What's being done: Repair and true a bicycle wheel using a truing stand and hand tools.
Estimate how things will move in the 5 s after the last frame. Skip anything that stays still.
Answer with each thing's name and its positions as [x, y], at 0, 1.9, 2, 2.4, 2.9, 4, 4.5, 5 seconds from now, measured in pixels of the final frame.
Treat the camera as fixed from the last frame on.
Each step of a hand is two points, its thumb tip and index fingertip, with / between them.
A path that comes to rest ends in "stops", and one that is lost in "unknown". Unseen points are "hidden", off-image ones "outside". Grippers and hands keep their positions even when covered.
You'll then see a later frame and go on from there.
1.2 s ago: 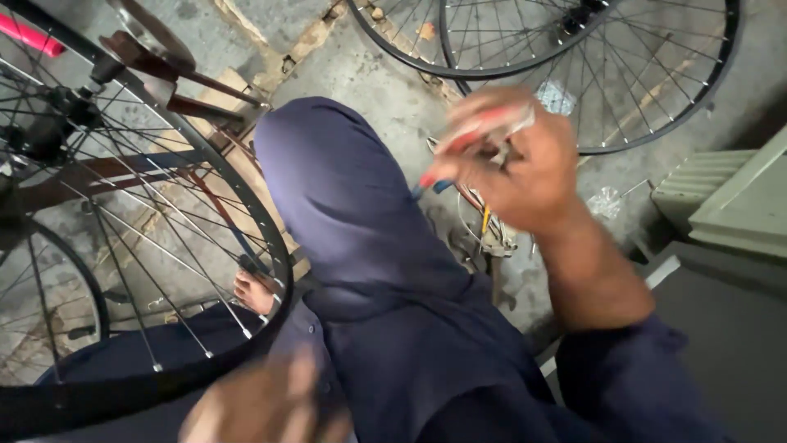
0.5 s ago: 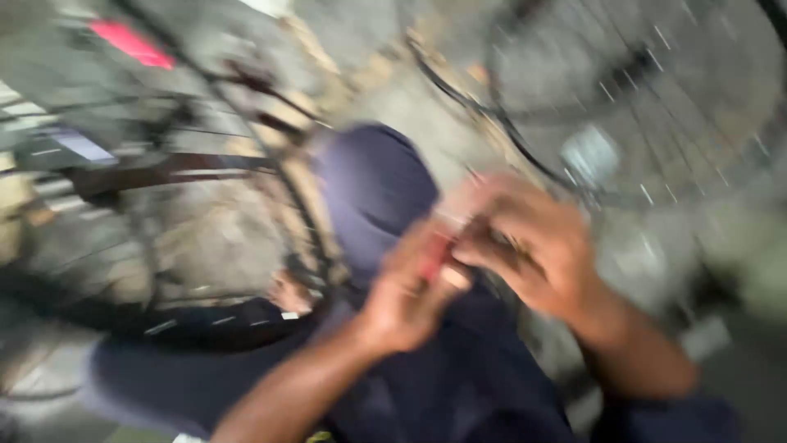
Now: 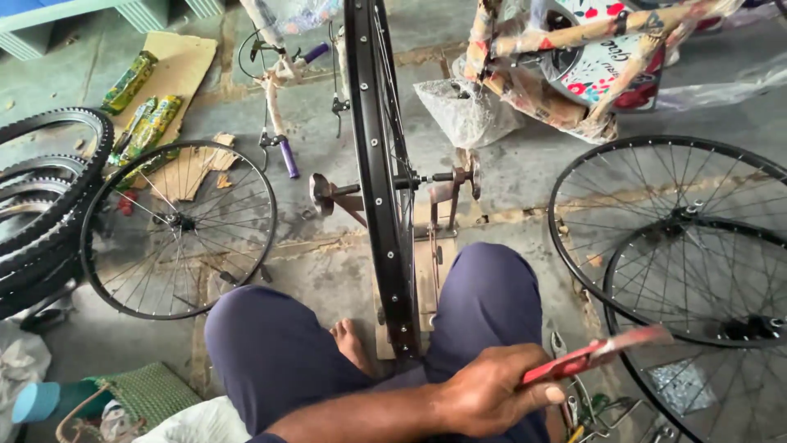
red-handled locking pliers: [590, 357] [382, 311] [265, 287] [331, 269] [343, 272] [346, 261] [340, 268] [345, 270]
flat silver wrench: hidden hidden hidden [626, 296] [586, 311] [432, 326] [382, 312] [392, 308]
left hand: [562, 400]/[554, 381] [366, 435]/[377, 402] [284, 400]/[280, 341] [344, 326]/[340, 306] [360, 328]/[352, 304] [365, 302]/[357, 276] [360, 309]/[340, 255] [362, 312]/[343, 261]

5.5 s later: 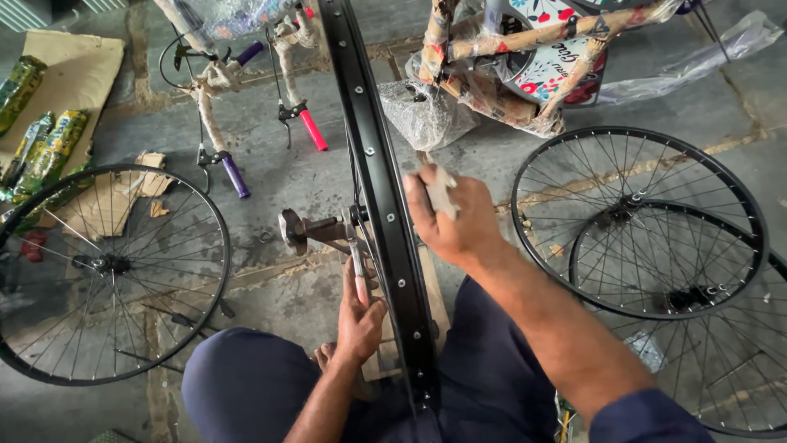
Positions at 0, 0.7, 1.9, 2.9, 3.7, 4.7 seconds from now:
black spoked bicycle wheel: [384, 212] [384, 212] [384, 212] [384, 212] [389, 200] [427, 211]
red-handled locking pliers: [358, 265] [357, 263] [353, 256] [345, 338] hidden hidden
flat silver wrench: [437, 191] [419, 225] [398, 72] [618, 375] hidden hidden
left hand: [380, 305]/[352, 257] [379, 303]/[352, 255] [373, 300]/[345, 250] [381, 398]/[349, 350] [412, 345]/[396, 305] [367, 335]/[367, 321]
right hand: [409, 178]/[419, 187] [391, 216]/[404, 198] [376, 97]/[373, 117] [532, 367]/[502, 301] [559, 365]/[571, 367] [427, 312]/[434, 308]

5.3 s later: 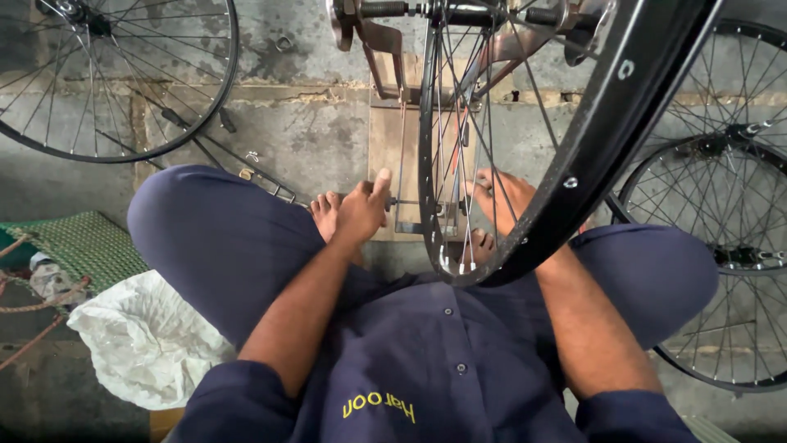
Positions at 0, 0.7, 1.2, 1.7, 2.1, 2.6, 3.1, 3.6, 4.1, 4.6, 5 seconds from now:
black spoked bicycle wheel: [516, 62] [522, 63] [512, 68] [503, 69] [507, 58] [523, 48] [530, 52] [527, 34] stops
left hand: [384, 173]/[378, 186] [499, 181]/[545, 61] [406, 254]/[401, 238] [431, 275]/[435, 250] [439, 287]/[437, 260] [454, 180]/[454, 156] [456, 183]/[457, 166] [447, 184]/[453, 166] [448, 191]/[453, 173] stops
right hand: [469, 189]/[480, 175] [511, 31]/[522, 12] [526, 39]/[518, 16] [531, 38]/[520, 8] [525, 29]/outside [476, 211]/[470, 200] [483, 193]/[483, 182] [491, 206]/[489, 192] [484, 213]/[479, 198] [480, 212]/[477, 199] [480, 209]/[473, 199]

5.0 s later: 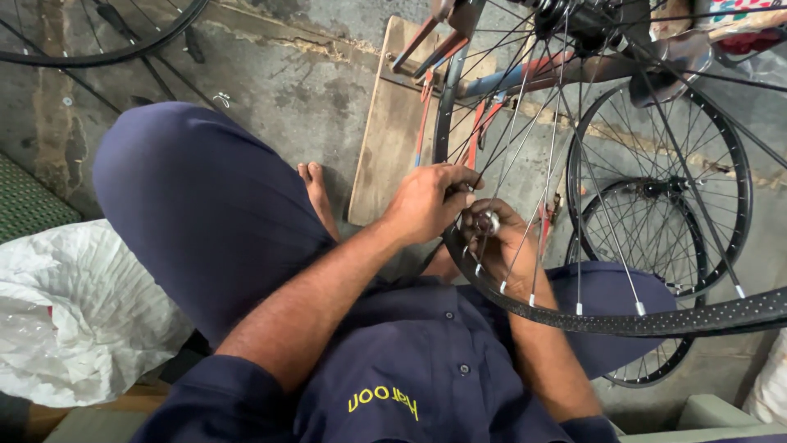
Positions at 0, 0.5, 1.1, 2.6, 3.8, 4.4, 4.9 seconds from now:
black spoked bicycle wheel: [590, 59] [587, 70] [599, 48] [566, 49] [575, 92] [563, 86] [578, 90]
round metal spoke key: [488, 221] [465, 223] [461, 208] hidden [462, 269] [456, 239] hidden
left hand: [467, 199]/[474, 181] [467, 202]/[474, 184] [468, 220]/[465, 193] [466, 262]/[477, 247] [466, 251]/[457, 225] [464, 210]/[459, 201] [465, 242]/[451, 216]
right hand: [484, 220]/[478, 208] [471, 219]/[466, 210] [466, 238]/[465, 217] unknown

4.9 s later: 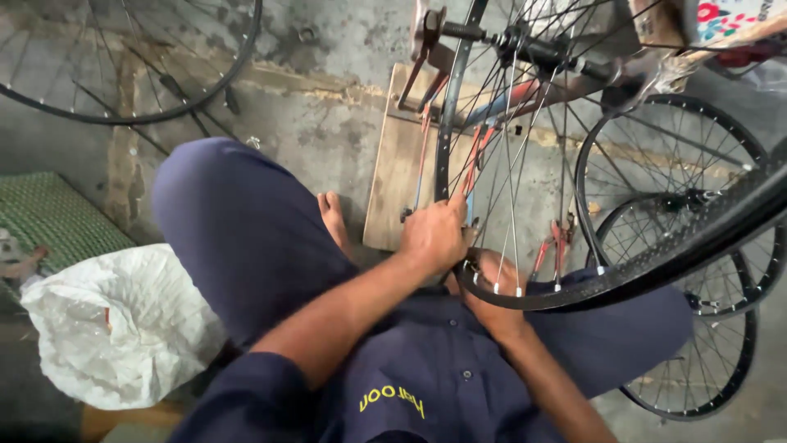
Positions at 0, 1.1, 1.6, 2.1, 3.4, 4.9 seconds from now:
black spoked bicycle wheel: [559, 80] [552, 73] [543, 71] [540, 67] [549, 74] [549, 78]
round metal spoke key: hidden [465, 244] [479, 240] [458, 228] [463, 252] [471, 226]
left hand: [475, 236]/[458, 213] [489, 255]/[472, 237] [478, 254]/[496, 243] [459, 240]/[462, 218] [473, 259]/[460, 226] [460, 213]/[459, 202]
right hand: [463, 268]/[466, 256] [471, 274]/[484, 271] [487, 276]/[505, 265] [495, 279]/[512, 275] [470, 287]/[479, 281] [484, 240]/[484, 217]

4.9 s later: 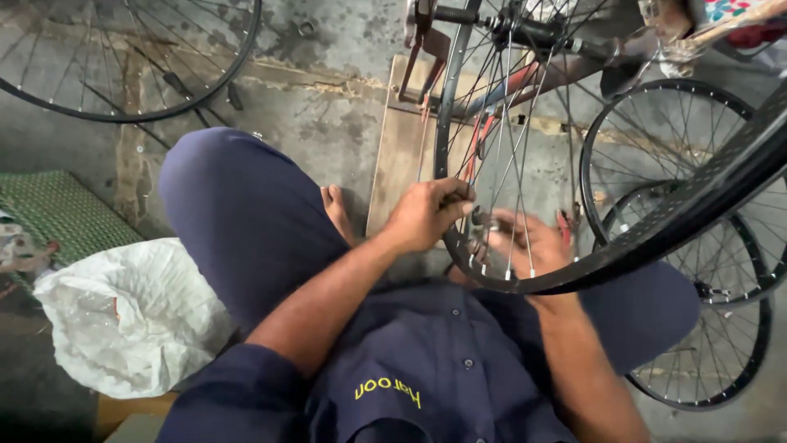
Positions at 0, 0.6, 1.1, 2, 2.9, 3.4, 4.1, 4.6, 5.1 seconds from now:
black spoked bicycle wheel: [559, 68] [554, 67] [569, 71] [572, 72] [547, 83] [547, 78] [548, 71] [557, 66] [557, 65]
round metal spoke key: [481, 220] [465, 229] [470, 252] [450, 221] [498, 196] [459, 213] [460, 217] [462, 219] [480, 214]
left hand: [470, 207]/[469, 196] [484, 238]/[470, 221] [484, 267]/[486, 248] [467, 225]/[467, 201] [449, 295]/[456, 267] [457, 179]/[441, 151] [473, 191]/[460, 165] [481, 197]/[468, 174] [475, 195]/[453, 145]
right hand: [495, 234]/[494, 211] [470, 267]/[482, 250] [476, 289]/[486, 285] [448, 235]/[443, 208] [487, 207]/[496, 184] [458, 227]/[462, 203] [447, 207]/[459, 196] [451, 236]/[455, 212] [473, 207]/[471, 201]

